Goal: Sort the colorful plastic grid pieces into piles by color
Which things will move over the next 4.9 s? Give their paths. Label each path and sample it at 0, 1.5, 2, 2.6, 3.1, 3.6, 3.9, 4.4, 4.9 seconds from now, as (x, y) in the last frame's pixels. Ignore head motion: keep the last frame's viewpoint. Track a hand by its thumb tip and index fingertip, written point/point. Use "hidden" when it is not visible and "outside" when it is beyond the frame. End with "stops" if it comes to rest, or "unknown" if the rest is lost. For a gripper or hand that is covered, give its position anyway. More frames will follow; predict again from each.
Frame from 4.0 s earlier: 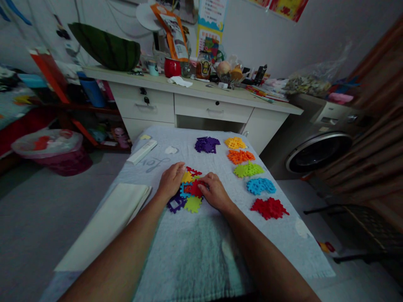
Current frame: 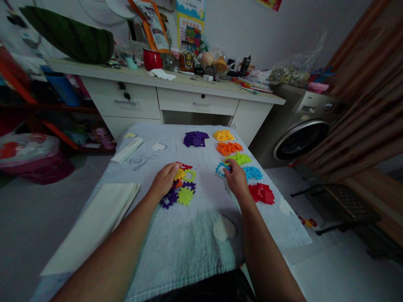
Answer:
solid lime green square piece: (185, 195) (185, 195) (188, 192) (225, 161) hidden hidden hidden hidden hidden
yellow plastic piece: (180, 174) (180, 174) (180, 174) (180, 174) (180, 174) (180, 174) (179, 175) (200, 149) (220, 135)
left hand: (178, 166)/(182, 167) (170, 161)/(178, 162) stops
right hand: (225, 170)/(223, 162) (182, 204)/(183, 185) (192, 188)/(188, 183) (230, 158)/(227, 158) (207, 167)/(205, 164) (185, 180)/(177, 169) (185, 178)/(180, 173) (206, 148)/(202, 147) (225, 134)/(224, 128)

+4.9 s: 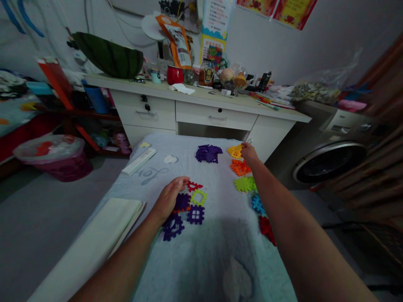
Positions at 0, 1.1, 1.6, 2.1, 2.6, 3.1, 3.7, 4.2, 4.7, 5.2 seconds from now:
red triangle piece: (194, 186) (194, 186) (192, 185) (197, 185) (252, 226) (276, 240) hidden hidden hidden hidden
lime green arch frame piece: (198, 198) (198, 198) (198, 198) (198, 198) (198, 198) (198, 198) (198, 198) (201, 197) (235, 183) (240, 183)
right hand: (241, 151)/(240, 144) (221, 172)/(215, 166) (199, 188)/(196, 185) (206, 188)/(203, 184) (258, 213)/(252, 211) (286, 231)/(276, 230) (214, 214)/(208, 208) (204, 200)/(202, 190) (240, 183)/(237, 176) (236, 184)/(233, 179)

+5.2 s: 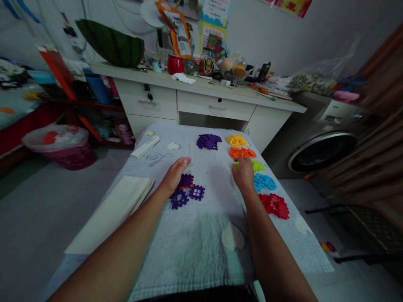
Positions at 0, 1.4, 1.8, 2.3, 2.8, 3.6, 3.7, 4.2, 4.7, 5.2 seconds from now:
purple window grid piece: (197, 192) (208, 162) (207, 148) hidden hidden hidden hidden hidden hidden hidden
solid purple plastic piece: (186, 180) (186, 180) (186, 180) (186, 180) (186, 180) (189, 165) (191, 156) (204, 137) hidden hidden
left hand: (186, 160)/(191, 161) (193, 175)/(195, 171) (192, 173)/(194, 169) (191, 171)/(193, 168) (186, 165)/(187, 163) (182, 162)/(183, 160) stops
right hand: (234, 166)/(231, 162) (211, 161)/(212, 157) (209, 150)/(211, 146) (209, 150)/(211, 144) (201, 155)/(201, 155) (197, 167)/(197, 166) (199, 159)/(200, 158) (215, 140)/(211, 137) (213, 143)/(209, 138) (200, 160)/(198, 159)

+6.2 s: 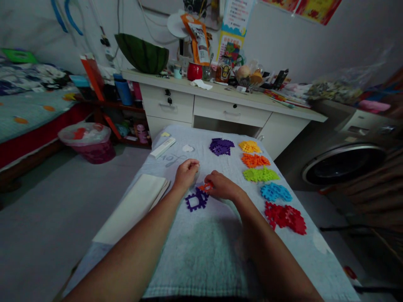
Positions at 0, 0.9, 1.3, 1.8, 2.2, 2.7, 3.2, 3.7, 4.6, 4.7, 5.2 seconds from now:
orange triangle piece: (205, 187) (241, 154) (251, 157) hidden hidden hidden hidden hidden hidden hidden hidden
purple triangle piece: (201, 197) (201, 197) (201, 197) (201, 197) (204, 195) (210, 181) (213, 183) (223, 149) hidden hidden hidden
left hand: (199, 166)/(199, 164) (200, 166)/(199, 164) (200, 166)/(200, 165) (200, 166)/(200, 165) (198, 165)/(198, 163) (198, 165)/(198, 164) (198, 165)/(198, 163) (198, 165)/(198, 163) (199, 165)/(199, 163) (196, 164)/(196, 162) (192, 162)/(192, 160)
right hand: (206, 190)/(205, 185) (246, 156)/(241, 154) (257, 156)/(254, 155) (247, 157)/(242, 154) (199, 202)/(199, 189) (212, 187)/(205, 179) (214, 191)/(212, 181) (225, 153)/(224, 152) (214, 163)/(211, 163) (206, 177)/(205, 177) (199, 209)/(194, 195)

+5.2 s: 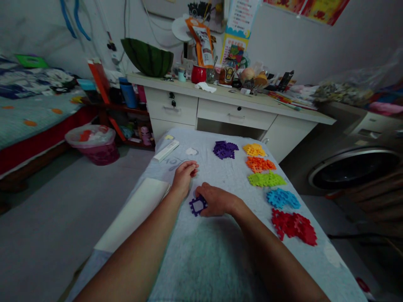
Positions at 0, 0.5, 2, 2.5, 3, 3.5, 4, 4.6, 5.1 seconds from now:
purple square frame piece: (198, 206) (217, 165) hidden hidden hidden hidden hidden hidden hidden
pile of red plastic pieces: (294, 226) (294, 226) (294, 226) (294, 226) (294, 226) (287, 224) (268, 216) (231, 195) (235, 201)
left hand: (196, 166)/(195, 164) (198, 167)/(198, 165) (204, 174)/(205, 171) (206, 175)/(206, 173) (207, 178)/(207, 176) (207, 179)/(207, 176) (207, 180)/(208, 177) (214, 184)/(214, 177) (224, 207)/(227, 186)
right hand: (203, 216)/(197, 201) (217, 172)/(217, 163) (210, 197)/(216, 182) (216, 219)/(218, 198) (265, 207)/(261, 203) (280, 219)/(294, 210) (263, 219)/(267, 204) (225, 182)/(229, 169) (246, 225)/(248, 198)

